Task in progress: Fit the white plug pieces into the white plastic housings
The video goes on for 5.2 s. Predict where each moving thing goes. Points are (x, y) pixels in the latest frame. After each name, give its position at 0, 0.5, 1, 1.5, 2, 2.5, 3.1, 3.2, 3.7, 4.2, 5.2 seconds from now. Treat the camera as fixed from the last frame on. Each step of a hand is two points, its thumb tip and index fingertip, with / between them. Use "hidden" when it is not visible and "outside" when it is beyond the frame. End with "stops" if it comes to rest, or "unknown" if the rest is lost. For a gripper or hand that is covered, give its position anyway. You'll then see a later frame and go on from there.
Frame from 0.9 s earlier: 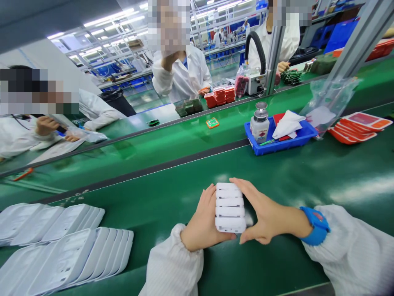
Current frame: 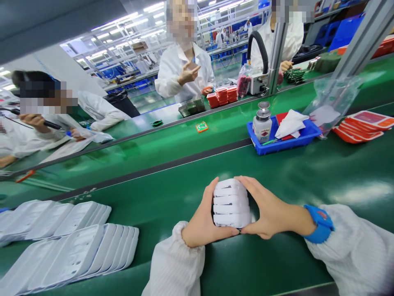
stack of white plastic housings: (231, 203) (234, 203) (231, 201) (234, 201) (233, 185) (235, 183) (238, 178) (238, 178) (240, 175) stops
white plastic housing: hidden hidden hidden hidden (233, 212) (228, 212) (230, 220) (230, 222) (227, 207) (230, 206) (228, 214)
left hand: (238, 234)/(217, 179) (235, 230)/(222, 183) (233, 225)/(215, 179) (232, 222)/(217, 179) (231, 212)/(221, 183) (238, 219)/(216, 178) (239, 239)/(221, 181) (238, 245)/(224, 185) (237, 229)/(230, 193) (232, 213)/(227, 206) (219, 193)/(225, 197)
right hand: (245, 228)/(239, 176) (247, 236)/(241, 173) (242, 217)/(238, 171) (243, 197)/(237, 178) (245, 200)/(240, 189) (244, 196)/(240, 181) (246, 189)/(244, 172) (247, 192)/(245, 174) (241, 222)/(236, 215) (241, 194)/(244, 206) (238, 201)/(238, 208)

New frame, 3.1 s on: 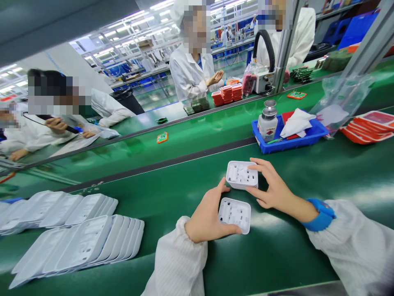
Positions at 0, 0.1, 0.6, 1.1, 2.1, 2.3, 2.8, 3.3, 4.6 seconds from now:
white plastic housing: (235, 215) (235, 217) (232, 203) (235, 202) (232, 210) (229, 208) (238, 212) (241, 209) (183, 194)
left hand: (242, 235)/(226, 177) (241, 240)/(229, 182) (241, 225)/(234, 190) (236, 209)/(231, 202) (224, 189)/(229, 194) (221, 188)/(228, 190) (225, 195)/(232, 193) (247, 235)/(238, 193) (211, 197)/(199, 177)
right hand: (250, 186)/(249, 169) (252, 189)/(250, 171) (244, 218)/(240, 211) (245, 191)/(248, 203) (243, 197)/(242, 204) (242, 201)/(237, 200) (248, 240)/(232, 192) (245, 232)/(233, 190) (251, 189)/(256, 189)

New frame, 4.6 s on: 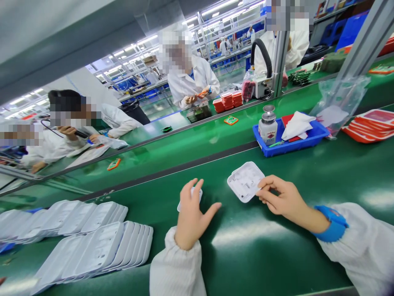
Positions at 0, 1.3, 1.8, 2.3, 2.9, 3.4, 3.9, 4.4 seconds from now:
white plastic housing: (190, 199) (177, 204) (177, 204) (177, 204) (177, 204) hidden hidden hidden
white plastic housing: (246, 181) (238, 204) (237, 208) (236, 208) (217, 206) (178, 199) (172, 210) (163, 221)
left hand: (216, 202)/(204, 182) (232, 207)/(234, 201) (226, 200)/(230, 194) (230, 205)/(232, 197) (224, 209)/(212, 187) (184, 195)/(175, 185) (179, 203)/(169, 198) (206, 201)/(197, 185)
right hand: (254, 192)/(260, 192) (247, 213)/(246, 208) (248, 219)/(239, 200) (246, 213)/(237, 195) (247, 216)/(238, 202) (248, 218)/(243, 214) (257, 185)/(254, 182) (257, 183)/(261, 189)

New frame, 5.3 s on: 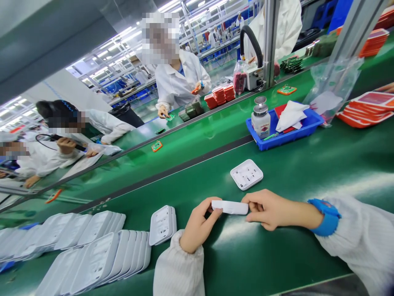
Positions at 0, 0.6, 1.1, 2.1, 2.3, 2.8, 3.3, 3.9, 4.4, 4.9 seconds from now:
white plastic housing: (230, 207) (229, 212) (231, 214) (224, 210) (217, 204) (198, 194) (195, 195) (201, 199) (211, 202) (212, 202)
left hand: (221, 207)/(223, 204) (223, 212)/(220, 210) (232, 222)/(229, 218) (232, 225)/(229, 223) (220, 212)/(223, 209) (186, 193)/(191, 187) (189, 195)/(194, 193) (209, 206)/(208, 212) (219, 211)/(214, 218) (220, 213)/(216, 217)
right hand: (246, 220)/(247, 216) (245, 220)/(246, 218) (246, 225)/(242, 213) (242, 215)/(235, 204) (242, 216)/(238, 209) (243, 216)/(238, 210) (243, 217)/(239, 212) (250, 195)/(244, 189) (250, 198)/(243, 192) (249, 199)/(243, 196)

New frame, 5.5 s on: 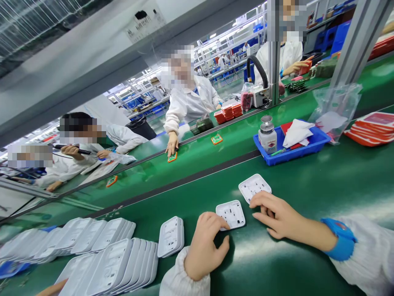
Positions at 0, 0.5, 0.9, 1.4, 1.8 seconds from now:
white plastic housing: (230, 215) (223, 219) (223, 222) (222, 211) (184, 213)
left hand: (225, 236)/(229, 232) (229, 232)/(229, 226) (227, 248)/(229, 213) (223, 228)/(223, 219) (191, 226)/(186, 218)

